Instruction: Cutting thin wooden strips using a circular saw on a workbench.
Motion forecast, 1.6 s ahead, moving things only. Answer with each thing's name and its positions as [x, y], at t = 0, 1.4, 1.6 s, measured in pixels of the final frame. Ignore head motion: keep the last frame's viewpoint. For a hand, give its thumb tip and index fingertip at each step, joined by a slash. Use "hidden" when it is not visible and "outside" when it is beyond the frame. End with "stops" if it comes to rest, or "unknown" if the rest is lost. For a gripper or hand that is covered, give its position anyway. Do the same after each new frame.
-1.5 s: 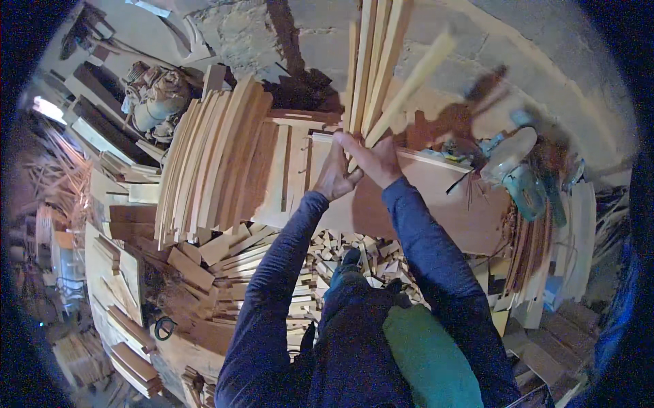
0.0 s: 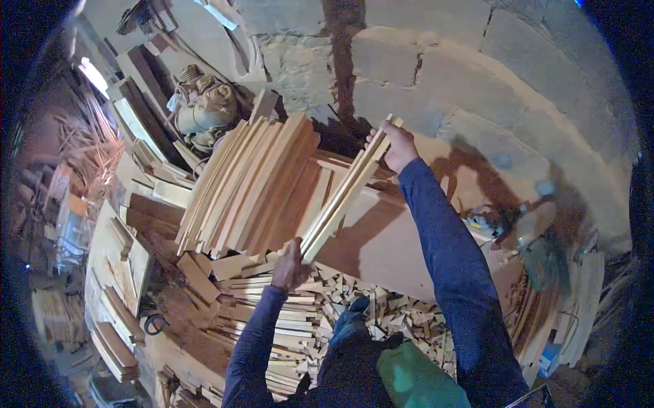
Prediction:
bundle of thin wooden strips: [345, 192] [336, 167] [346, 173]
left hand: [309, 264]/[299, 240] [295, 227]/[289, 221] [270, 219]/[275, 219]
right hand: [383, 120]/[379, 125] [380, 99]/[374, 105] [395, 103]/[388, 109]

